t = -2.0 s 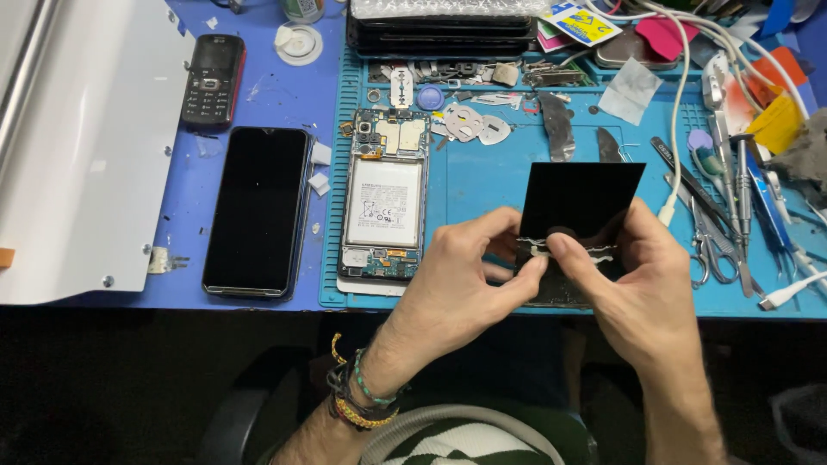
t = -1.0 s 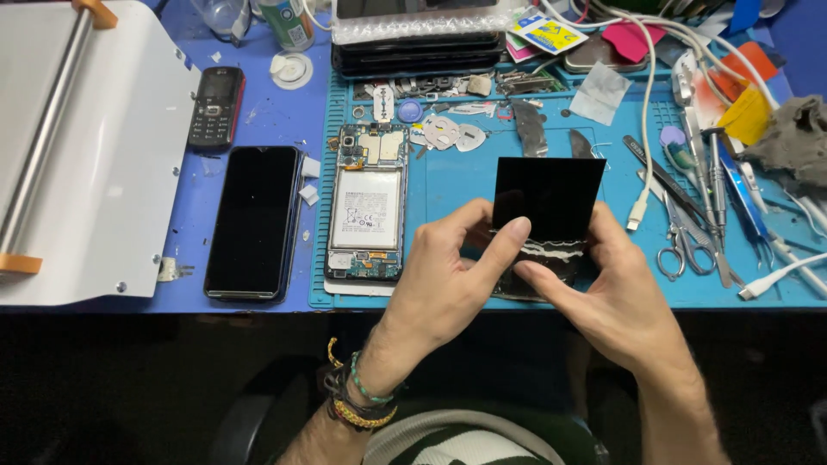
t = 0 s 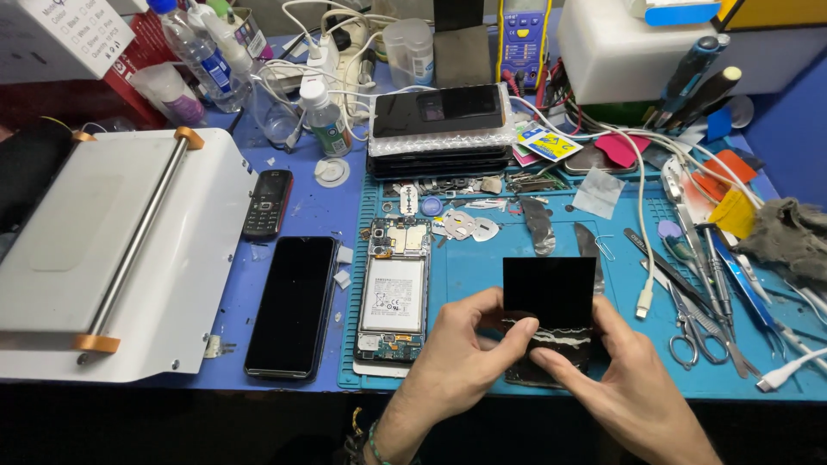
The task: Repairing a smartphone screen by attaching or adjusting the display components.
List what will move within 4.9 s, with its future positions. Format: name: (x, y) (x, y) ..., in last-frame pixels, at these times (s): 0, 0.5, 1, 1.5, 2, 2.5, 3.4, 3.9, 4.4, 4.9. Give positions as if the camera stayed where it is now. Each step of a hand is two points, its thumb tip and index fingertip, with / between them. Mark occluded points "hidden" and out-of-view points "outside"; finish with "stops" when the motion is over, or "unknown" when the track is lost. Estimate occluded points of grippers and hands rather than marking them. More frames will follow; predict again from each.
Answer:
black smartphone display panel: (548, 319) (541, 316) (543, 318) (543, 319) (545, 320) (549, 322) (576, 316) (596, 293) (600, 294) (584, 308)
left hand: (529, 329)/(535, 315) (524, 325)/(531, 311) (528, 325)/(510, 333) (521, 343)/(524, 331) (524, 333)/(521, 327) (525, 328)/(517, 333) (553, 322)/(548, 327) (533, 308)/(549, 310) (523, 305)/(535, 278) (543, 318)/(544, 321)
right hand: (539, 365)/(552, 305) (536, 362)/(555, 305) (539, 365)/(558, 320) (540, 366)/(556, 322) (539, 363)/(556, 324) (540, 369)/(556, 322) (565, 363)/(591, 310) (587, 343)/(613, 289) (587, 345)/(628, 293) (575, 365)/(603, 305)

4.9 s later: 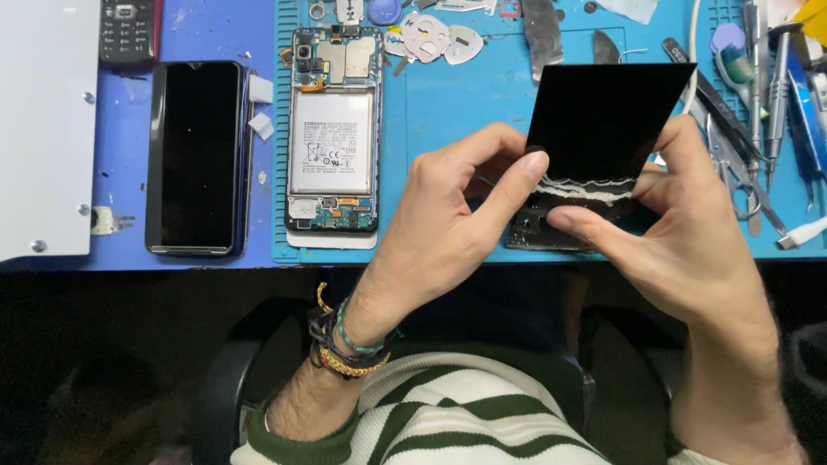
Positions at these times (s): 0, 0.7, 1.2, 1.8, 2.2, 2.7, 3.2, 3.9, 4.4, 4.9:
black smartphone display panel: (594, 155) (569, 179) (559, 178) (560, 175) (571, 176) stops
left hand: (536, 169)/(537, 174) (552, 161)/(528, 186) (532, 203)/(530, 192) (532, 199)/(542, 183) (540, 182)/(523, 192) (543, 188)/(531, 194) (533, 203)/(535, 193) (542, 208)/(540, 194) (520, 203)/(515, 211) (523, 192)/(516, 194)
right hand: (566, 229)/(617, 151) (550, 241)/(576, 160) (548, 240)/(571, 174) (544, 236)/(568, 180) (550, 239)/(573, 167) (552, 238)/(571, 158) (552, 236)/(568, 162) stops

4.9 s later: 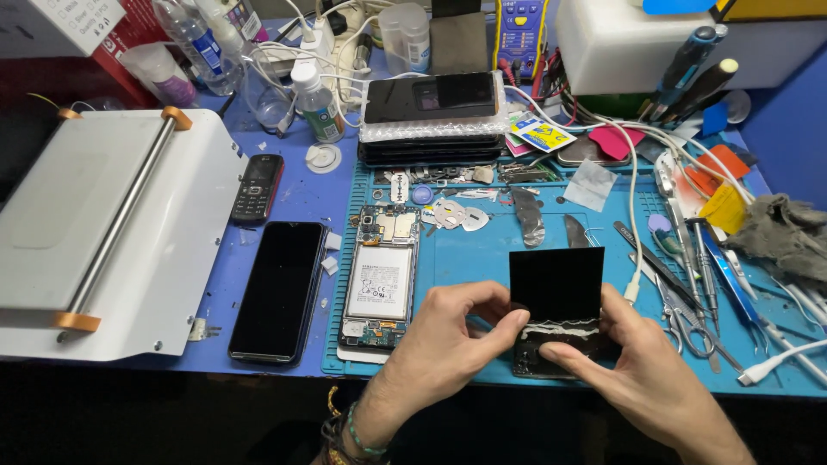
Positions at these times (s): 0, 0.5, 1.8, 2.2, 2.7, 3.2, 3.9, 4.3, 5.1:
left hand: (520, 322)/(516, 323) (528, 314)/(519, 324) (520, 317)/(515, 322) (502, 297)/(522, 320) (515, 330)/(515, 331) (509, 325)/(513, 323) (514, 333)/(518, 327) (514, 317)/(519, 328) (519, 327)/(522, 328)

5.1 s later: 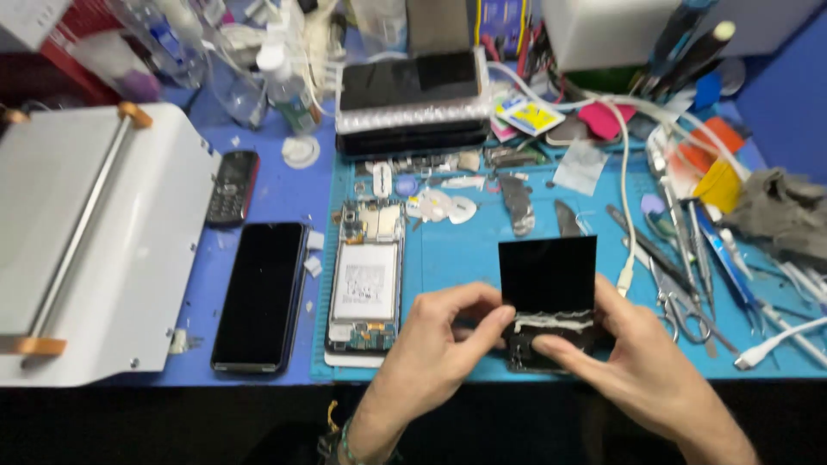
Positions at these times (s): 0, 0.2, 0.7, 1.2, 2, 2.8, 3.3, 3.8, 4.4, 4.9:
left hand: (508, 319)/(511, 320) (510, 323)/(515, 321) (512, 323)/(511, 327) (509, 319)/(514, 331) (511, 323)/(512, 329) (512, 319)/(508, 326) (516, 311)/(507, 320) (518, 342)/(521, 331) (507, 344)/(517, 321) (506, 332)/(504, 340)
right hand: (545, 354)/(546, 293) (546, 354)/(546, 286) (543, 354)/(544, 292) (543, 355)/(542, 291) (546, 356)/(547, 294) (546, 352)/(548, 300) (546, 352)/(549, 296) (551, 353)/(553, 304) stops

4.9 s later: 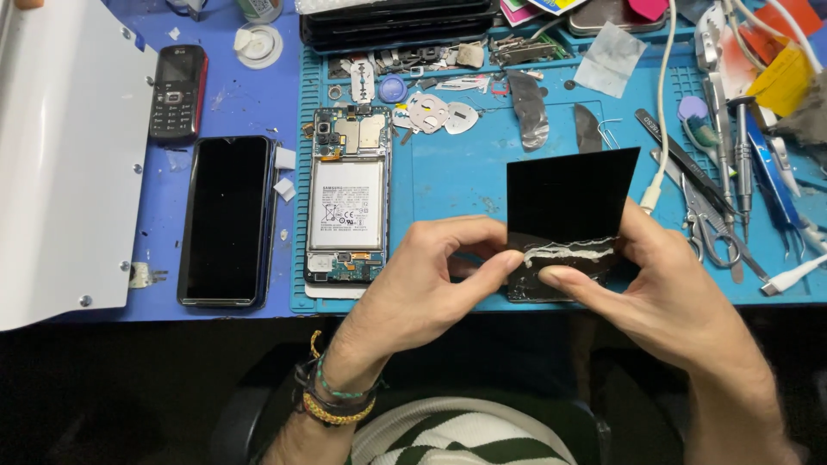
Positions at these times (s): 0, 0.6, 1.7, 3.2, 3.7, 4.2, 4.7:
black smartphone display panel: (563, 225) (564, 226) (561, 231) (579, 230) (582, 234) (579, 220) (577, 220)
left hand: (512, 264)/(509, 273) (523, 249)/(512, 261) (535, 236)/(529, 259) (532, 284)/(521, 260) (535, 285)/(523, 275) (530, 283)/(512, 272) (530, 282)/(509, 272)
right hand: (553, 287)/(565, 237) (554, 288)/(562, 229) (549, 287)/(556, 221) (549, 258)/(579, 192) (552, 258)/(585, 196) (557, 232)/(624, 173) (541, 239)/(608, 171)

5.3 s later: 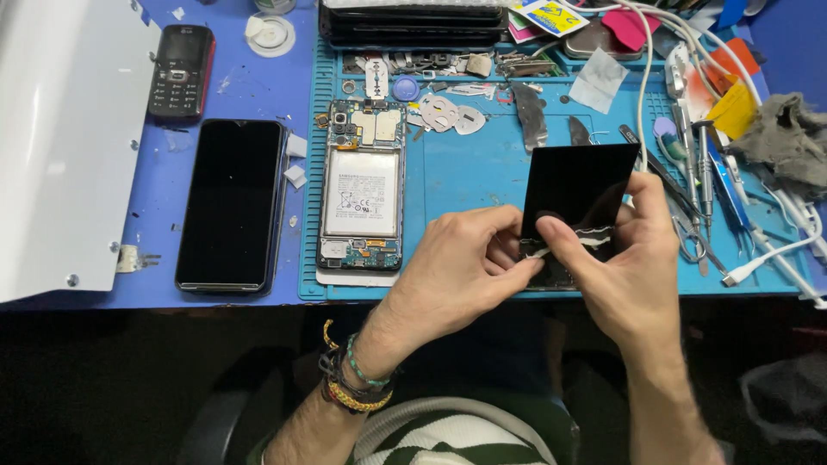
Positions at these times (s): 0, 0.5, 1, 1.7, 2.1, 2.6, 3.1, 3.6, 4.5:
right hand: (547, 233)/(593, 186) (549, 237)/(592, 183) (559, 251)/(592, 190) (556, 249)/(587, 195) (560, 247)/(602, 189) (562, 262)/(593, 197) (573, 259)/(590, 202) (575, 256)/(599, 196) (563, 251)/(595, 191)

